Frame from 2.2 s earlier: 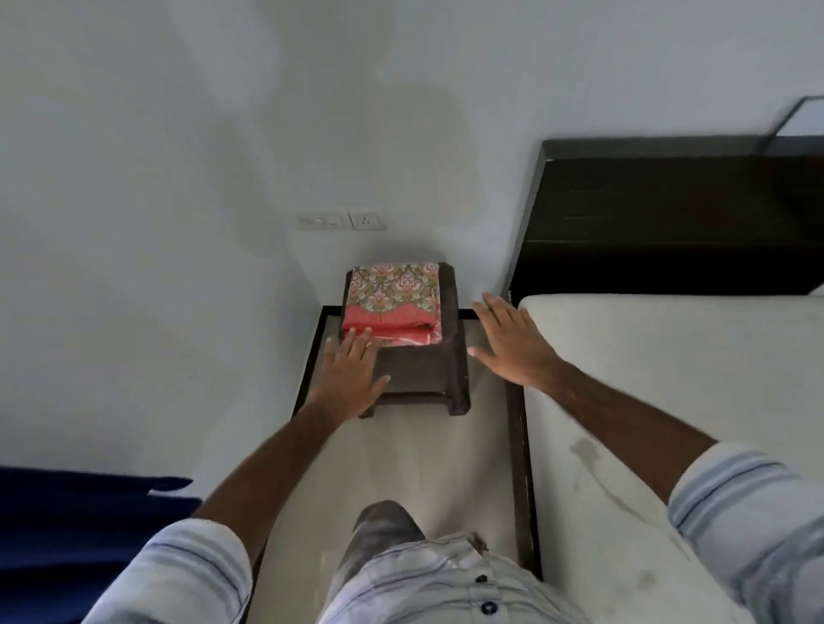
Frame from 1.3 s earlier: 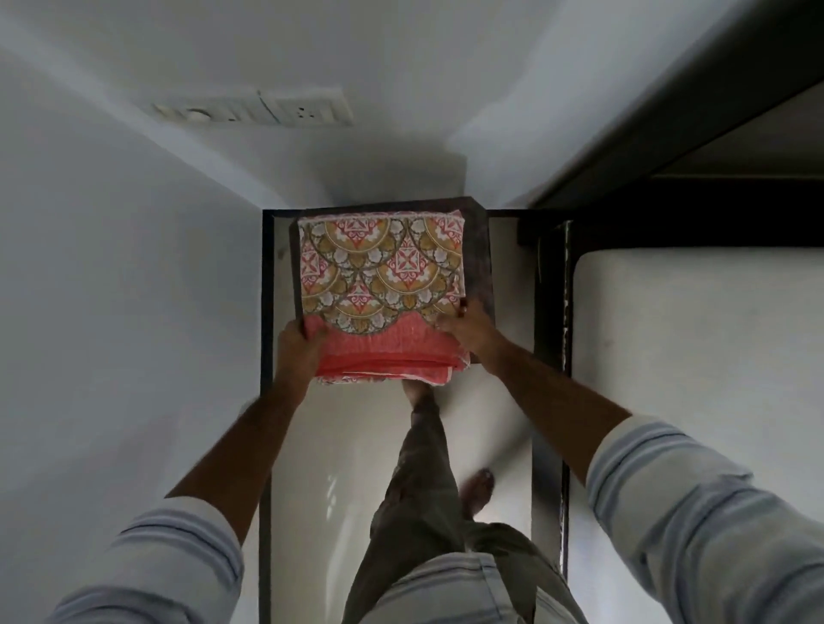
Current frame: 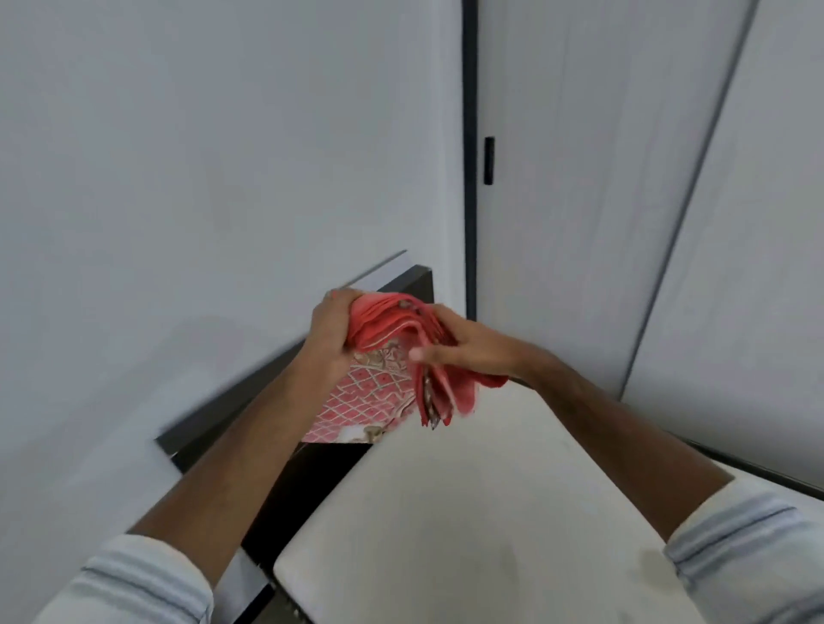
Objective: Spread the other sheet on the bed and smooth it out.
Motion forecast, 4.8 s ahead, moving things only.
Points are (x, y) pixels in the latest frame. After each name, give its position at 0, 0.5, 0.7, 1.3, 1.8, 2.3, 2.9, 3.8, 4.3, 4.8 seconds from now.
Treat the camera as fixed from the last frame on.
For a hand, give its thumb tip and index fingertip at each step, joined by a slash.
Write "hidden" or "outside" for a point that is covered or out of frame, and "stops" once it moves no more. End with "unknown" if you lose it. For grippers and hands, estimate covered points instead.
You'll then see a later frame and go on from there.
pink patterned bedsheet: (386, 363) (479, 421) (512, 457) (559, 470) (674, 469) (706, 551) (623, 614) stops
left hand: (362, 294)/(373, 300) (478, 328)/(482, 319) (504, 438)/(496, 376) (560, 368)/(572, 369) (676, 382)/(682, 378) (712, 370)/(720, 348) (517, 522)/(528, 507) outside outside outside
right hand: (409, 356)/(408, 314) (507, 340)/(501, 329) (508, 338)/(503, 340) (607, 378)/(583, 368) (776, 375)/(697, 381) outside outside outside outside outside

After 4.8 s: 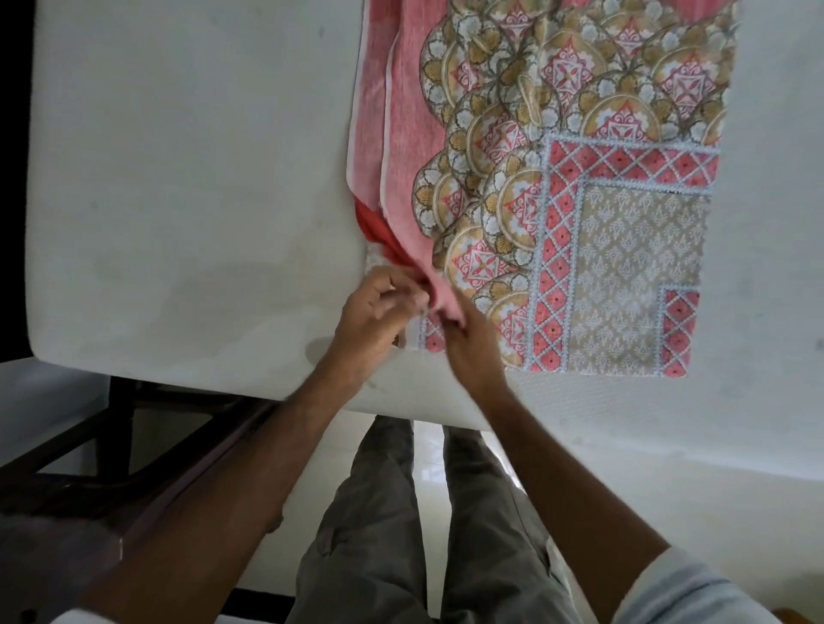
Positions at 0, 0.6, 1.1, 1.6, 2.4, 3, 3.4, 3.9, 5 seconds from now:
pink patterned bedsheet: (534, 187) (517, 185) (639, 201) (613, 205) (613, 205) (623, 196) (615, 218) (625, 212) (700, 224)
left hand: (423, 299)/(415, 294) (552, 267)/(524, 219) (635, 274)/(619, 228) (655, 294)/(668, 248) (398, 226)/(381, 200) (384, 211)/(377, 194) (539, 307)/(564, 292) (509, 256)/(503, 244) outside/(715, 605)
right hand: (439, 311)/(438, 286) (671, 228)/(671, 211) outside (790, 311)/outside (518, 241)/(512, 187) (518, 240)/(510, 186) (572, 151)/(516, 126) (579, 257)/(574, 225) outside

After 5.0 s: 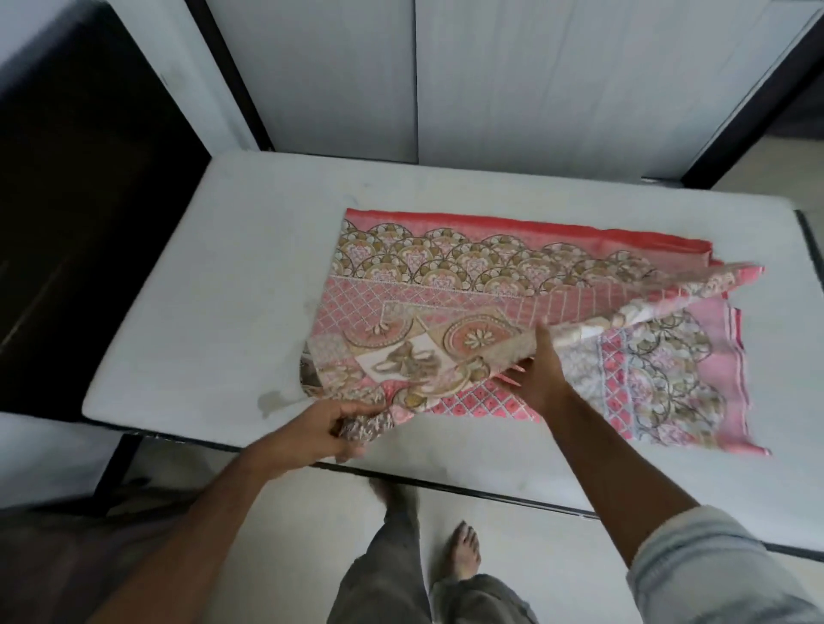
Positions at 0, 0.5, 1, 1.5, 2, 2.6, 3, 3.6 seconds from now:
pink patterned bedsheet: (515, 328) (507, 361) (488, 420) (476, 337) outside outside (504, 124) (536, 153)
left hand: (367, 457)/(387, 414) (305, 539)/(278, 548) outside/(241, 614) (174, 311)/(175, 283) unknown
right hand: (530, 321)/(505, 343) (549, 490)/(542, 506) outside (656, 412)/(619, 421) unknown

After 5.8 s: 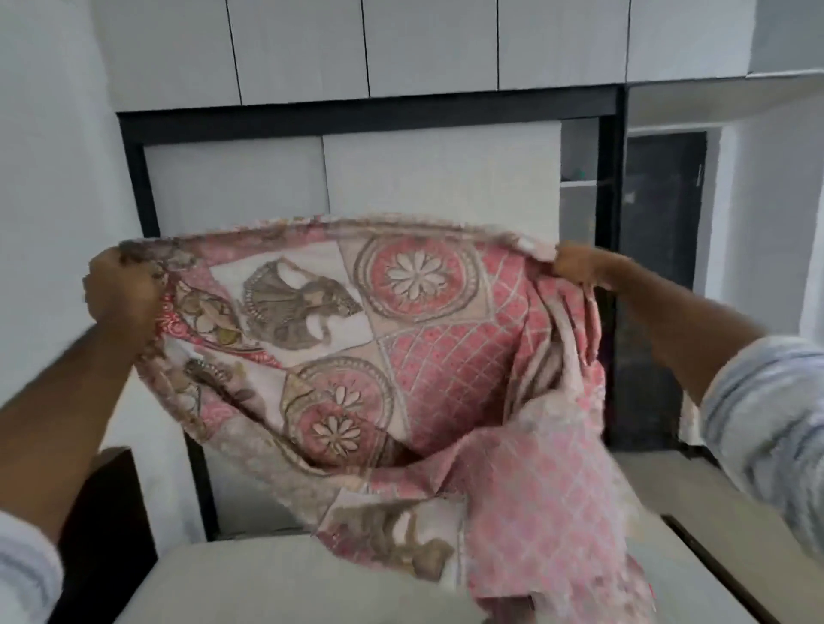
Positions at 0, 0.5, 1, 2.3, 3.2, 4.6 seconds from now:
pink patterned bedsheet: (412, 392) (370, 485) (367, 536) (587, 615) outside outside
right hand: (549, 269)/(550, 267) (510, 324)/(502, 332) (560, 385)/(573, 393) outside/(672, 605) outside outside

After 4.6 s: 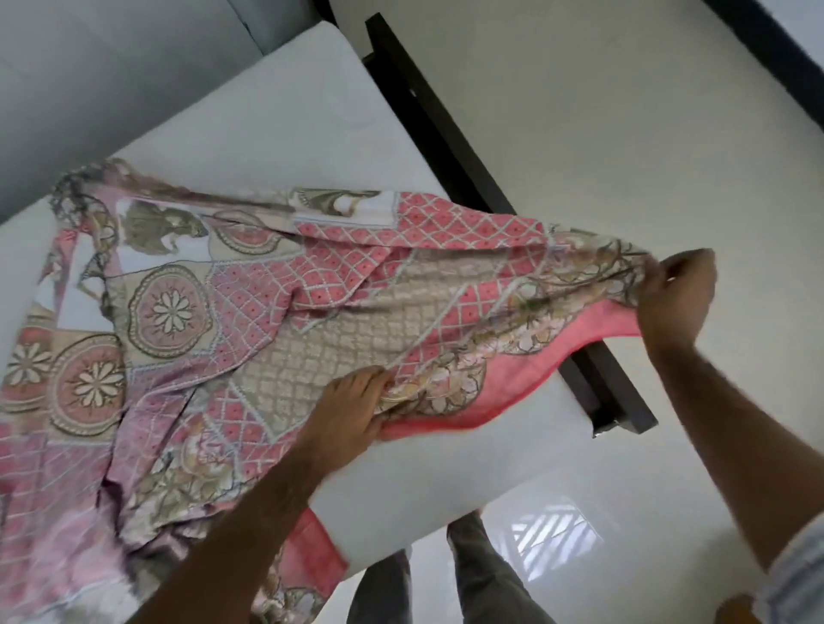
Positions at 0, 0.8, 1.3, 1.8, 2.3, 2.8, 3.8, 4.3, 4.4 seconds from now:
pink patterned bedsheet: (270, 341) (220, 397) (150, 426) outside outside outside outside outside outside
left hand: (380, 421)/(385, 380) (122, 539)/(88, 538) outside outside outside outside outside outside outside
right hand: (656, 267)/(668, 270) (225, 522)/(225, 503) (121, 518)/(131, 511) outside outside unknown

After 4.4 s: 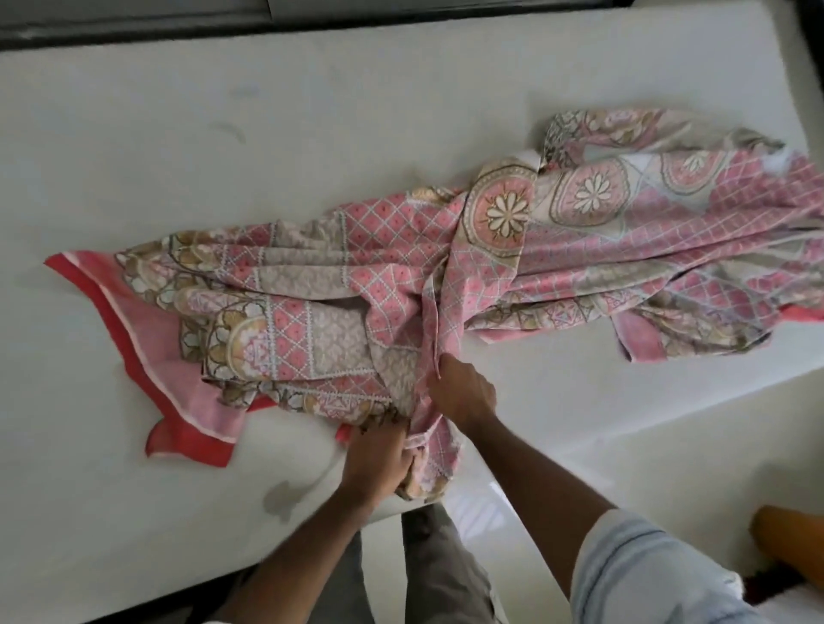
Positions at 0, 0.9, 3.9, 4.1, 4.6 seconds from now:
pink patterned bedsheet: (444, 283) (440, 255) (101, 432) (125, 412) (220, 339)
left hand: (411, 451)/(405, 441) outside outside outside (191, 509)/(213, 490)
right hand: (433, 372)/(438, 374) (439, 77)/(467, 20) (312, 608)/(310, 523) (331, 582)/(349, 540) (441, 486)/(435, 467)

